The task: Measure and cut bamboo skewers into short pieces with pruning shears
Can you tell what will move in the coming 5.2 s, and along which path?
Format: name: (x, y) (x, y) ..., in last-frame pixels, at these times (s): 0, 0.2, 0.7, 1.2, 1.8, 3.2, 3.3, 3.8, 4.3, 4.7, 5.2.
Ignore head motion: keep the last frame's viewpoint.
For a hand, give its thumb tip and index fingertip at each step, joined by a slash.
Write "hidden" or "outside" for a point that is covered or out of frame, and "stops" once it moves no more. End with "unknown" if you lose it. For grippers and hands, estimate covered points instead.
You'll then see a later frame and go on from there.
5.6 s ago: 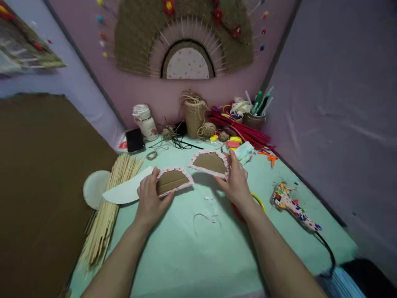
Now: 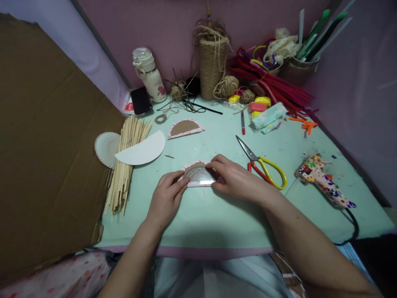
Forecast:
right hand: (217, 181)/(204, 171) (217, 182)/(204, 172) (216, 182)/(204, 173) (216, 182)/(203, 172) (216, 181)/(204, 172) (217, 182)/(205, 173) (217, 182)/(205, 173) (217, 182)/(206, 174) (217, 182)/(205, 173) (217, 181)/(206, 173) (213, 182)/(201, 179)

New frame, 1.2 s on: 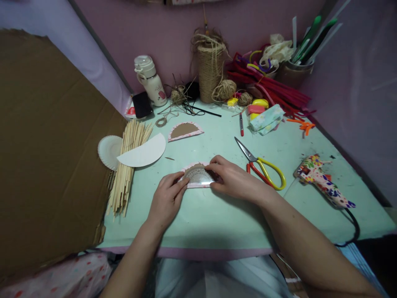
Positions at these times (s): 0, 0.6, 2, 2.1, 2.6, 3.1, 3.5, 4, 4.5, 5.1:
left hand: (185, 186)/(190, 180) (185, 186)/(191, 179) (187, 187)/(192, 181) (187, 187)/(191, 181) (187, 187)/(191, 180) (186, 187)/(191, 180) (187, 187)/(192, 181) (187, 187)/(192, 180) (203, 195)/(210, 184) (195, 183)/(202, 176)
right hand: (215, 182)/(202, 173) (215, 182)/(203, 173) (216, 183)/(204, 174) (216, 183)/(204, 174) (216, 183)/(205, 176) (216, 183)/(205, 174) (216, 182)/(205, 174) (212, 183)/(200, 180) stops

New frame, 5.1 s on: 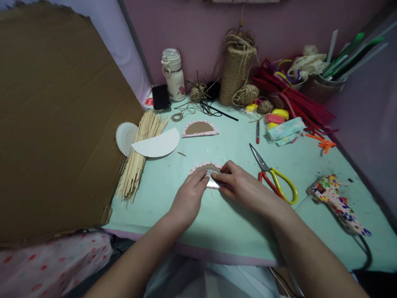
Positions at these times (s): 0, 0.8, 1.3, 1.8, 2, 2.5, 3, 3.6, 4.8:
left hand: (207, 181)/(214, 176) (207, 185)/(215, 180) (206, 185)/(213, 180) (205, 185)/(212, 180) (206, 186)/(213, 180) (204, 185)/(212, 180) (202, 186)/(209, 178) (211, 192)/(216, 179) (218, 195)/(217, 179)
right hand: (221, 185)/(212, 181) (222, 185)/(214, 184) (222, 185)/(214, 182) (223, 184)/(213, 180) (223, 184)/(214, 181) (223, 186)/(213, 177) (220, 187)/(214, 175) (222, 186)/(216, 174) (225, 184)/(223, 175)

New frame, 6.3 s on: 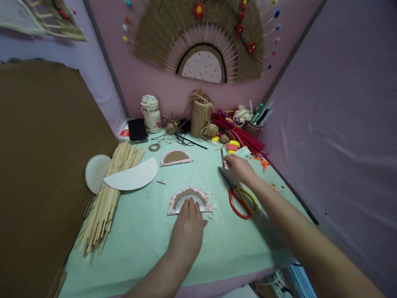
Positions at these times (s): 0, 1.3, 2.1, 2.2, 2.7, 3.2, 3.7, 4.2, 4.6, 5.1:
pen with red cap: (223, 158) (179, 191) (178, 192) (178, 191) (179, 188) (190, 181) (202, 182) (215, 191) (221, 201) (227, 205)
right hand: (229, 162)/(224, 162) (176, 195)/(175, 198) (176, 195)/(175, 198) (176, 195)/(174, 198) (177, 192)/(177, 194) (186, 182)/(186, 185) (199, 183)/(198, 185) (211, 191)/(207, 192) (216, 202)/(214, 203) (224, 204)/(220, 205)

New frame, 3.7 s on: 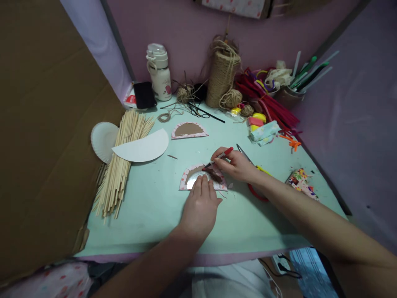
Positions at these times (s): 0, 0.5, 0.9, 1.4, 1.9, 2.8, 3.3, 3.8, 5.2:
pen with red cap: (218, 159) (233, 170) (240, 182) (248, 187) (243, 174) (238, 170) (231, 161) (237, 160) (217, 151)
right hand: (215, 160)/(213, 162) (228, 171)/(223, 171) (235, 182)/(231, 184) (245, 186)/(240, 186) (235, 175)/(236, 177) (230, 173)/(231, 176) (225, 167)/(227, 169) (230, 164)/(231, 166) (214, 157)/(217, 157)

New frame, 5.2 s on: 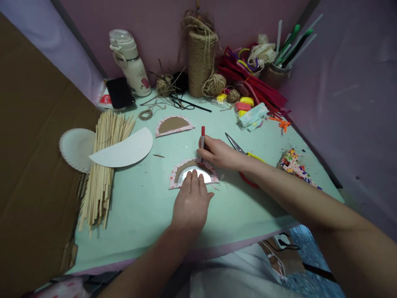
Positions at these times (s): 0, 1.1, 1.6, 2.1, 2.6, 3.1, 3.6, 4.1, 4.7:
pen with red cap: (202, 144) (219, 158) (208, 148) (183, 143) (158, 158) (172, 152) (170, 165) (173, 157) (197, 146)
right hand: (200, 151)/(203, 151) (213, 164)/(215, 166) (205, 154)/(209, 155) (185, 152)/(186, 152) (169, 166)/(168, 166) (167, 160)/(174, 160) (167, 173)/(171, 174) (168, 165)/(173, 165) (189, 152)/(193, 153)

